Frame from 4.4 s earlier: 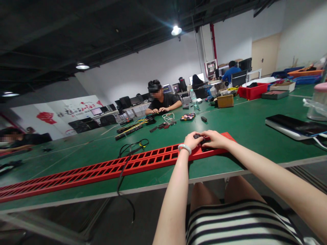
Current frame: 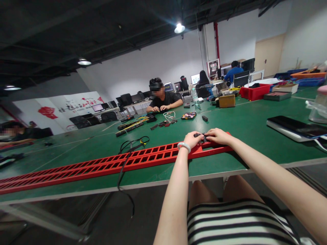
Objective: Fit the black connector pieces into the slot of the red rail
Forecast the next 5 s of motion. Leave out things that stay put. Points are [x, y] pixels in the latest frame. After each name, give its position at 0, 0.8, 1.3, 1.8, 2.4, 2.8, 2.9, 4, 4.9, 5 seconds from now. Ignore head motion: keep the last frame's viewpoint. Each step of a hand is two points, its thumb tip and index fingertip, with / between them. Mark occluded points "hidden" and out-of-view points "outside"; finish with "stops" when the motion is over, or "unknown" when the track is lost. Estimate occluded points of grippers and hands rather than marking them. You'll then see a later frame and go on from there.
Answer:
right hand: [207, 138]/[204, 136] [207, 139]/[204, 138] [207, 141]/[204, 136] [205, 144]/[200, 130] [203, 143]/[197, 134] [206, 139]/[202, 131] [209, 136]/[205, 128] [212, 138]/[207, 132] stops

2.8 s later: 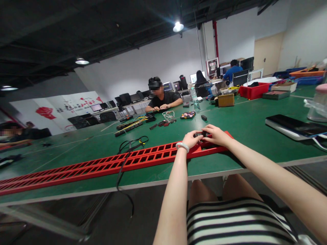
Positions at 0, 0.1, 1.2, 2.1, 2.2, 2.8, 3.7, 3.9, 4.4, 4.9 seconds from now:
right hand: [205, 138]/[201, 131] [207, 135]/[204, 127] [211, 138]/[206, 131] [212, 139]/[206, 133] [212, 139]/[206, 133] [212, 139]/[206, 134] stops

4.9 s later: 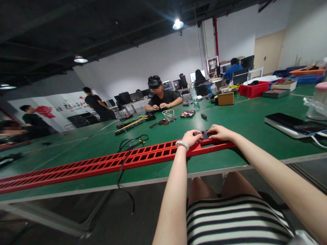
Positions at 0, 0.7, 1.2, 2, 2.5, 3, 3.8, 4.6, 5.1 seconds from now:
right hand: [210, 138]/[207, 134] [211, 138]/[207, 135] [210, 138]/[207, 135] [204, 139]/[197, 130] [202, 141]/[196, 133] [214, 137]/[211, 132] [213, 138]/[210, 134] stops

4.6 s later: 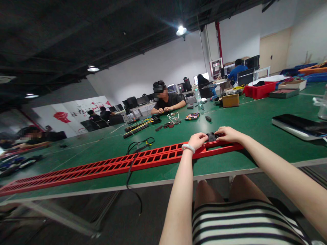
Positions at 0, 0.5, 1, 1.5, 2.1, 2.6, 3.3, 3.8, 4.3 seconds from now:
black plastic connector piece: [212, 137] [212, 137] [212, 137] [212, 137] [212, 137] [211, 137] [212, 137] [204, 137] [213, 134]
left hand: [208, 138]/[208, 139] [208, 137]/[208, 139] [208, 138]/[208, 139] [208, 138]/[208, 139] [208, 138]/[208, 139] [208, 137]/[208, 139] [208, 138]/[208, 137] [206, 142]/[203, 125] [208, 138]/[209, 132]
right hand: [218, 139]/[215, 136] [218, 140]/[215, 136] [218, 140]/[215, 136] [218, 140]/[214, 136] [218, 140]/[215, 136] [218, 140]/[214, 137] [216, 140]/[211, 132] [205, 145]/[199, 137] [212, 133]/[212, 126]

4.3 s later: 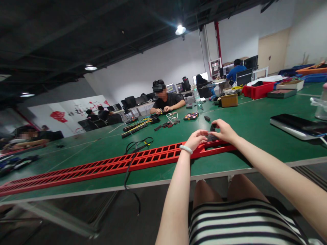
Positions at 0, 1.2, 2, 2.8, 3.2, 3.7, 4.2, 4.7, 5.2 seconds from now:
left hand: [206, 138]/[207, 132] [201, 136]/[204, 135] [195, 133]/[198, 133] [197, 135]/[198, 136] [190, 136]/[191, 137] [184, 137]/[186, 138] [185, 138]/[187, 138] [189, 139]/[188, 140] [190, 139]/[189, 141]
right hand: [211, 133]/[211, 125] [219, 139]/[216, 134] stops

